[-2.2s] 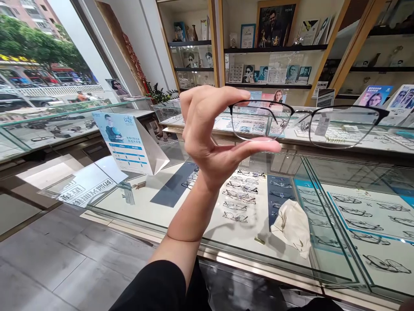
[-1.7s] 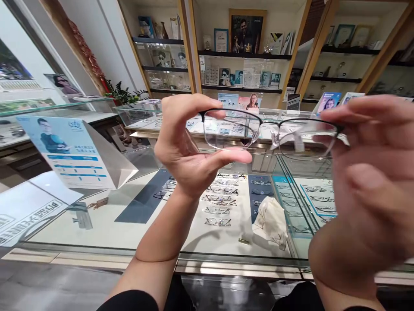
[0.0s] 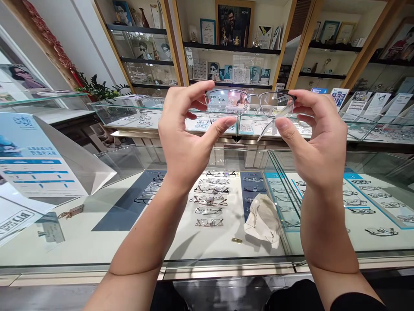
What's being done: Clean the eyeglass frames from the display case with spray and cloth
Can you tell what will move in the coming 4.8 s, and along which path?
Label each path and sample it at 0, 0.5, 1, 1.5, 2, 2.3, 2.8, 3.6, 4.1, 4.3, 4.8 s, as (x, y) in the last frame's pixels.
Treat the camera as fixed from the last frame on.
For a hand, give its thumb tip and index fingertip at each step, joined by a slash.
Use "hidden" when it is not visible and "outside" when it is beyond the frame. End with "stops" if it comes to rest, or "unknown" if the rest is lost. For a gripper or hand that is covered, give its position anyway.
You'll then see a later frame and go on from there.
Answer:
left hand: (236, 126)/(214, 86) (238, 124)/(211, 91) (237, 125)/(212, 91) (242, 128)/(213, 88) (235, 124)/(211, 87) (232, 122)/(211, 88) (232, 119)/(204, 82) (231, 136)/(201, 87) (226, 131)/(196, 85) (227, 128)/(200, 87) (236, 128)/(207, 83)
right hand: (278, 123)/(284, 95) (279, 122)/(289, 95) (280, 121)/(290, 97) (280, 122)/(289, 98) (280, 125)/(292, 97) (284, 122)/(295, 93) (278, 122)/(291, 91) (273, 121)/(283, 91) (291, 109)/(284, 101) (288, 110)/(285, 103) (285, 110)/(281, 105)

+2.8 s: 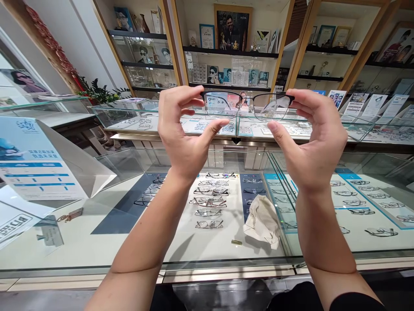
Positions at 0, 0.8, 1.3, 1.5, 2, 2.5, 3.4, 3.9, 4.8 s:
black half-rim eyeglasses: (246, 103) (243, 105) (241, 108) (241, 108) (244, 111) (246, 116) (241, 144) (255, 129) (239, 130)
left hand: (230, 122)/(203, 86) (230, 138)/(200, 91) (224, 134)/(195, 89) (225, 130)/(199, 91) (234, 130)/(205, 87) (235, 138)/(216, 100) (225, 153)/(225, 112) unknown
right hand: (274, 125)/(286, 95) (270, 123)/(278, 94) (286, 112)/(280, 104) (284, 113)/(280, 106) (281, 113)/(278, 108) (277, 124)/(277, 114) (248, 158)/(247, 149) (257, 131)/(252, 129) (243, 137)/(231, 137)

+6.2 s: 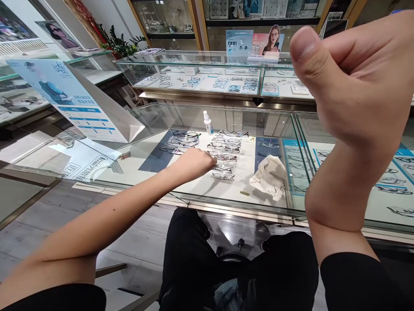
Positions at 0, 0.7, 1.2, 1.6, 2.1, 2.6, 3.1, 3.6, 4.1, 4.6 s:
thin metal-rim eyeglasses with tag: (234, 134) (234, 134) (234, 134) (240, 148) (242, 148) (254, 126) (246, 117) (250, 123) stops
left hand: (211, 164)/(205, 169) (219, 154)/(220, 155) (225, 151)/(224, 151) (238, 161)/(236, 161) (242, 163)/(240, 163) (252, 133)/(246, 136) (242, 117)/(240, 121) (245, 124)/(243, 127) (243, 124)/(241, 129) (243, 123)/(240, 129)
right hand: (297, 37)/(355, 94) (185, 251)/(252, 246) (205, 304)/(215, 295) (206, 295)/(226, 293) (212, 269)/(225, 282) (214, 272)/(223, 270) (244, 123)/(248, 126) (247, 126)/(249, 129) (265, 118)/(264, 121) (259, 125)/(270, 103)

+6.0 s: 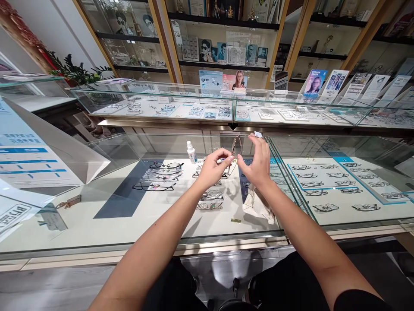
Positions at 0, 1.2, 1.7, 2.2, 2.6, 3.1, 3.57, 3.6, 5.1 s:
thin metal-rim eyeglasses with tag: (236, 154) (229, 149) (231, 151) (238, 147) (241, 147) (244, 146) (238, 150) (238, 150) (241, 149)
small white spray bottle: (191, 152) (191, 152) (191, 152) (191, 152) (191, 152) (199, 141) (210, 155) (212, 157) hidden
left hand: (236, 157)/(232, 161) (230, 153)/(226, 156) (233, 155)/(230, 158) (199, 147)/(187, 133) (196, 154)/(188, 145) (206, 141)/(201, 134) (201, 133)/(214, 160) (207, 136)/(216, 160) unknown
right hand: (240, 155)/(246, 137) (228, 164)/(227, 151) (229, 164)/(226, 156) (235, 159)/(230, 156) (237, 157)/(232, 153) (239, 153)/(236, 155) (234, 153)/(233, 162) (234, 154)/(233, 162) (241, 147)/(239, 153)

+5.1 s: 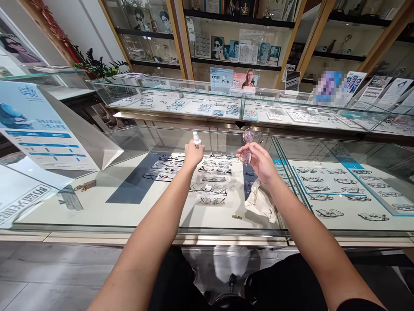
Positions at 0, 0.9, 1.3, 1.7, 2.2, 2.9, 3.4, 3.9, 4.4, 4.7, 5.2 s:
thin metal-rim eyeglasses with tag: (248, 146) (264, 136) (263, 136) (261, 138) (251, 142) stops
cream cleaning cloth: (260, 201) (260, 201) (263, 195) (251, 181) (250, 178) (249, 178) (248, 176) (247, 177) (246, 175) stops
right hand: (248, 144)/(245, 150) (264, 134)/(260, 139) (262, 134)/(258, 140) (261, 137)/(258, 142) (250, 144)/(247, 150) stops

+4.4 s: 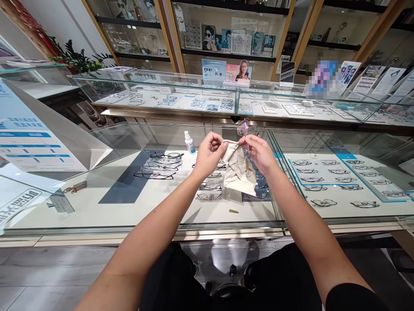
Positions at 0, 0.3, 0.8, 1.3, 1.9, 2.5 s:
left hand: (232, 143)/(223, 144) (239, 150)/(231, 151) (233, 141)/(222, 148) (238, 140)/(227, 146) (242, 147)/(236, 152) (242, 152)/(243, 153)

